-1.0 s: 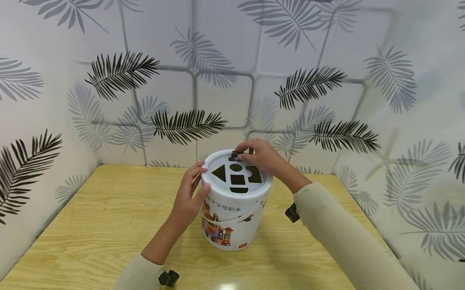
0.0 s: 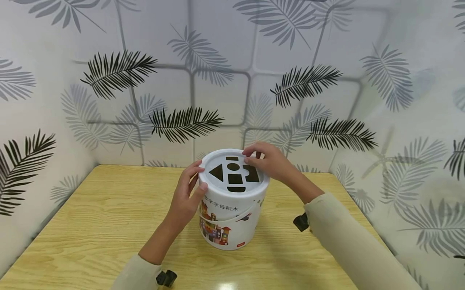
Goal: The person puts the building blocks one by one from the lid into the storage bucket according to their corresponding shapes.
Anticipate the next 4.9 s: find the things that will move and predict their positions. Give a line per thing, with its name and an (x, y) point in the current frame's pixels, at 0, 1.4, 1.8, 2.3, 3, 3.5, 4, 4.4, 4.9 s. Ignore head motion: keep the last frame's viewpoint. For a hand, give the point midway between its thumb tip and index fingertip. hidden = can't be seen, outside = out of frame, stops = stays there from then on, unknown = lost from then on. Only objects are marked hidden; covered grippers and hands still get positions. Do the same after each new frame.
orange triangular block: hidden (328, 238) (328, 238) (327, 238) (324, 239) (324, 239) (322, 239) (317, 232) (308, 223)
right hand: (245, 157) (318, 208) (324, 221) (321, 229) (319, 230) (319, 231) (317, 230) (313, 224) (305, 215)

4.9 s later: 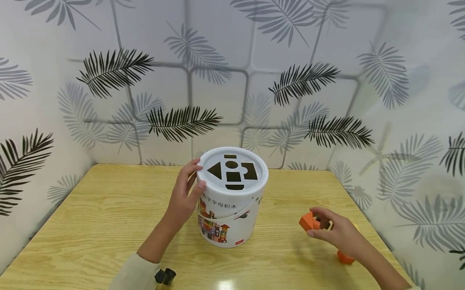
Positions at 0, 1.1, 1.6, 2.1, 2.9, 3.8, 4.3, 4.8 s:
orange triangular block: (307, 222) (267, 179) (234, 163) (217, 165) (216, 173) hidden hidden hidden
right hand: (303, 213) (268, 175) (238, 162) (222, 163) (222, 169) (265, 163) (292, 183) (307, 198)

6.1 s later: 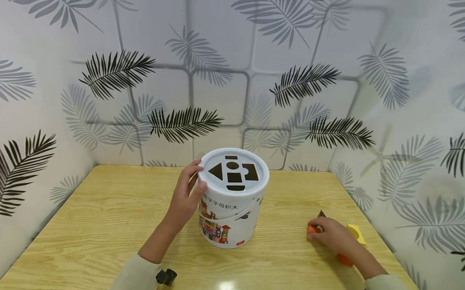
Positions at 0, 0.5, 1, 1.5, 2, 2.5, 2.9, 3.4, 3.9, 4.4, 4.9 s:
orange cylinder block: (312, 231) (308, 230) (305, 220) (297, 207) (288, 186) (265, 165) (248, 159) (238, 160) (234, 161) (233, 163) hidden
right hand: (301, 225) (300, 220) (298, 212) (291, 199) (284, 181) (263, 161) (248, 156) (238, 157) (235, 159) (235, 160) (253, 159)

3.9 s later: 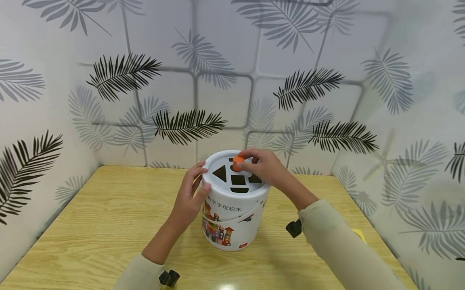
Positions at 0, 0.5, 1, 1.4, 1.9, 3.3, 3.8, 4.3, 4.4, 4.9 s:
dark brown triangular block: (327, 223) (327, 223) (327, 223) (327, 223) (327, 223) (327, 224) (327, 225) (327, 225) (326, 222) (316, 207)
right hand: (239, 161) (239, 163) (257, 161) (290, 173) (316, 193) (320, 215) (321, 218) (321, 218) (320, 216) (311, 199)

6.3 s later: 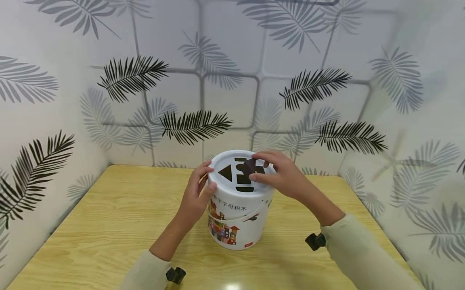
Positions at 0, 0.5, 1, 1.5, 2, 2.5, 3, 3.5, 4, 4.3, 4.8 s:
dark brown triangular block: (248, 168) (229, 167) (227, 170) hidden hidden hidden hidden hidden hidden hidden hidden
yellow arch block: (370, 241) (370, 241) (370, 241) (370, 241) (370, 241) (370, 241) (370, 241) (371, 240) (372, 241) (376, 227) (343, 196)
right hand: (252, 165) (232, 164) (231, 169) (245, 164) (306, 178) (341, 202) (354, 222) (356, 232) (358, 232) (357, 218) (322, 191)

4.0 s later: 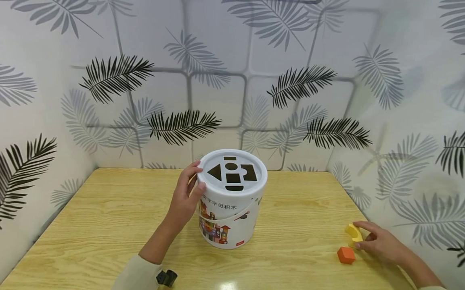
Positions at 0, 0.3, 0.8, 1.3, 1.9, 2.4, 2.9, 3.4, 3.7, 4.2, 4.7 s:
yellow arch block: (354, 234) (356, 220) (316, 192) (270, 169) (249, 168) (247, 169) hidden hidden hidden hidden hidden
right hand: (346, 226) (345, 212) (310, 187) (270, 168) (248, 164) (247, 168) (257, 167) (296, 190) (317, 208) (337, 238) (340, 245)

